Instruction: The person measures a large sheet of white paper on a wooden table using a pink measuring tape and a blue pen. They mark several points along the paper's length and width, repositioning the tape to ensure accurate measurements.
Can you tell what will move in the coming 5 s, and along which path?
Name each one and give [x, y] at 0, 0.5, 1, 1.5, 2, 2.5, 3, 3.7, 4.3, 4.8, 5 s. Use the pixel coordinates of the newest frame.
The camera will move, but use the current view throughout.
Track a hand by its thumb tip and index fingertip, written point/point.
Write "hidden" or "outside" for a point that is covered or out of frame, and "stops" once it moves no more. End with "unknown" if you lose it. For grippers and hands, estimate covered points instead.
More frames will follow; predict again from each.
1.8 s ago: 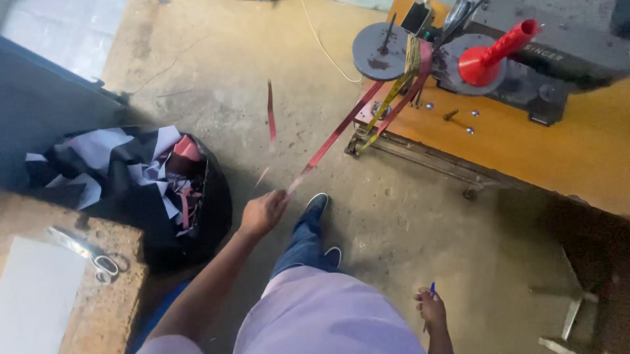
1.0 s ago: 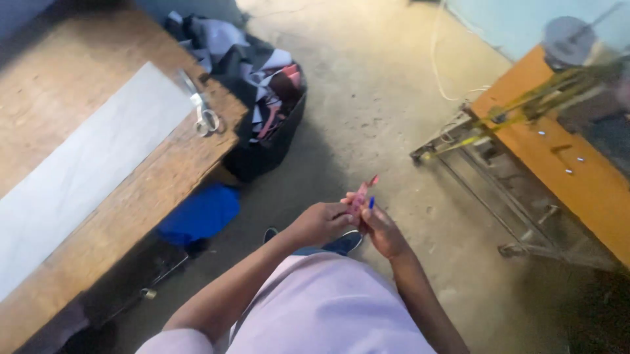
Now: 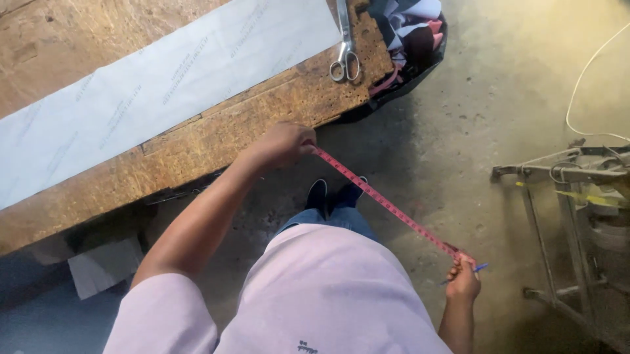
pink measuring tape: [384, 203] [379, 164] [318, 84] [316, 61] [318, 64] [318, 67] [318, 62] [321, 71] [319, 67] [318, 60] [314, 54]
blue ballpoint pen: [469, 272] [401, 163] [348, 113] [344, 103] [347, 99] [342, 102] [352, 55] outside [309, 6] [313, 7] [322, 3]
left hand: [315, 152]/[311, 146] [353, 165]/[352, 163] [295, 54]/[290, 51] [292, 35]/[292, 18] [315, 58]/[302, 34] [319, 67]/[302, 36] [318, 60]/[301, 28] [317, 57]/[303, 29] [316, 55]/[301, 28] [314, 48]/[300, 21] [315, 49]/[300, 24]
right hand: [461, 256]/[461, 256] [392, 166]/[395, 154] [340, 113]/[340, 114] [339, 102]/[338, 106] [340, 99]/[339, 104] [336, 101]/[341, 109] [353, 46]/[340, 58] outside [296, 8]/[297, 8] [301, 8]/[303, 8] [307, 1]/[308, 4]

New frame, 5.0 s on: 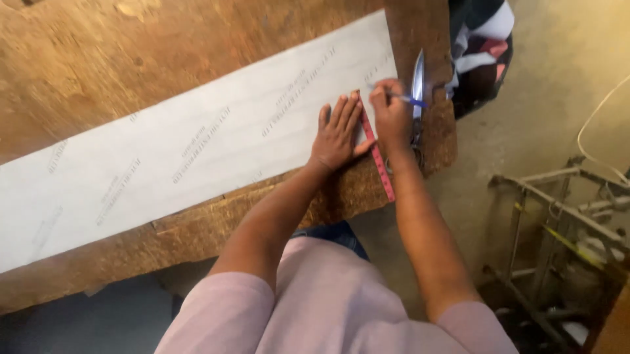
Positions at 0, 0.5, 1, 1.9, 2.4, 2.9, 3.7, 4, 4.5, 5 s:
pink measuring tape: [375, 152] [359, 108] [357, 104] [358, 106] [358, 106] [360, 114] stops
blue ballpoint pen: [399, 95] [382, 131] [379, 131] [381, 132] [381, 132] [391, 137] [382, 145] stops
left hand: [375, 142]/[361, 105] [370, 143]/[357, 110] [371, 149]/[357, 108] [368, 144]/[356, 109] [369, 148]/[355, 108] [368, 138]/[356, 109] [361, 134]/[357, 108] stops
right hand: [379, 89]/[378, 88] [372, 115]/[376, 111] [368, 114]/[371, 114] [369, 114]/[372, 115] [370, 114]/[373, 115] [379, 119]/[380, 121] [373, 129]/[374, 129] stops

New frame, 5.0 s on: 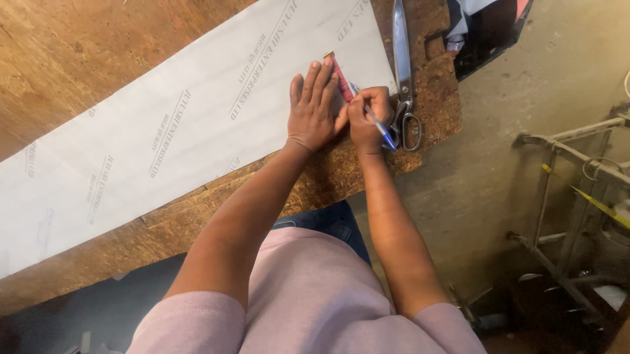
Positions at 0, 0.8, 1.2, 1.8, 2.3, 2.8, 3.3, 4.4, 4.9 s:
pink measuring tape: [343, 81] [345, 91] [345, 90] [346, 90] [345, 91] [345, 92] [344, 91] [354, 108] [358, 117]
blue ballpoint pen: [373, 117] [374, 134] [373, 134] [373, 133] [378, 134] [374, 134] [373, 134] [395, 189] [403, 205]
right hand: [361, 98]/[360, 98] [363, 115]/[365, 114] [363, 115]/[365, 114] [362, 114]/[365, 114] [366, 115]/[365, 114] [363, 115]/[364, 114] [362, 114]/[363, 115] [390, 157]/[390, 151] [402, 183]/[399, 175]

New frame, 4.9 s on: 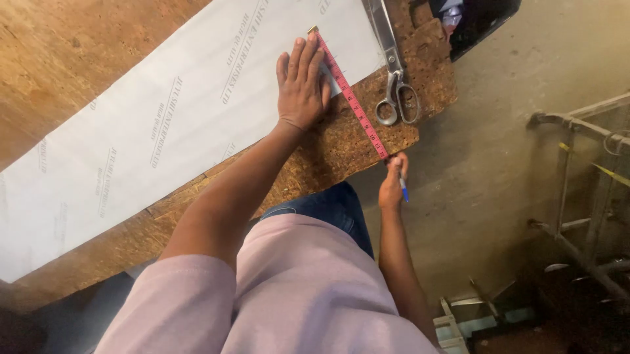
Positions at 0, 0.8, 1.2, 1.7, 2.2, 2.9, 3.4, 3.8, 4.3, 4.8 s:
pink measuring tape: [348, 94] [325, 223] [245, 291] [138, 290] [80, 302] [20, 295] [33, 290] [38, 290] [45, 286] [23, 281]
blue ballpoint pen: [403, 184] [337, 297] [295, 336] [186, 328] [129, 343] [85, 330] [87, 330] [88, 326] [93, 320] outside
left hand: [330, 79]/[322, 46] [326, 219]/[337, 218] [219, 258]/[223, 252] [111, 262]/[112, 255] [54, 270]/[55, 266] outside [11, 271]/outside [10, 270]/outside [22, 266]/outside [16, 271]/outside
right hand: [400, 160]/[398, 153] [314, 283]/[316, 281] [274, 326]/[276, 324] [171, 326]/[176, 324] [115, 343]/[121, 339] [71, 325]/[77, 326] [75, 322]/[79, 328] [76, 318]/[80, 323] [81, 314]/[87, 317] outside

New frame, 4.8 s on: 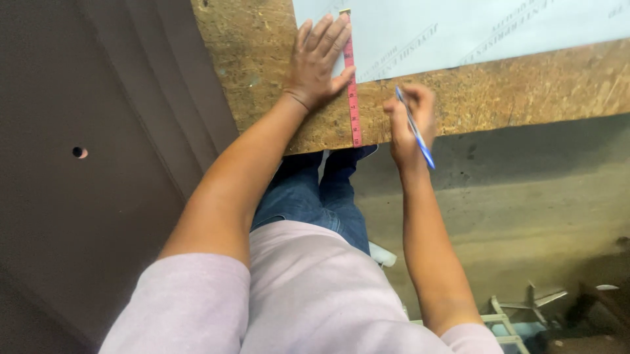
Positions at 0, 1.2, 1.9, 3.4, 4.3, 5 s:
pink measuring tape: [351, 88] [351, 85] [350, 84] [345, 38] [346, 49] [345, 47]
blue ballpoint pen: [414, 128] outside [416, 26] [369, 68] [373, 87] [368, 86]
left hand: [357, 67]/[350, 23] [357, 66]/[350, 22] [356, 70]/[347, 30] [342, 62]/[344, 40] stops
right hand: [398, 103]/[405, 90] [350, 1]/[346, 1] [383, 15]/[382, 8] [356, 41]/[358, 43] [359, 64]/[360, 62] [356, 62]/[359, 61]

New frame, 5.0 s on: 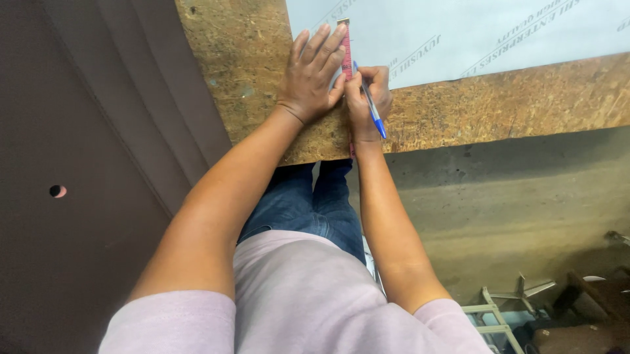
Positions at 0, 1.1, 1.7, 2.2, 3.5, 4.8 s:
pink measuring tape: [346, 59] [349, 94] [347, 76] [347, 73] [349, 91] [340, 67]
blue ballpoint pen: [370, 100] [390, 102] [372, 117] [368, 116] [382, 125] [395, 86]
left hand: [345, 75]/[346, 50] [343, 76]/[340, 57] [342, 76]/[339, 58] [343, 74]/[341, 59] [345, 75]/[341, 55] [334, 13]/outside
right hand: [358, 76]/[362, 74] [372, 77]/[379, 74] [359, 94]/[363, 94] [356, 93]/[362, 92] [371, 90]/[375, 88] [406, 62]/[400, 56]

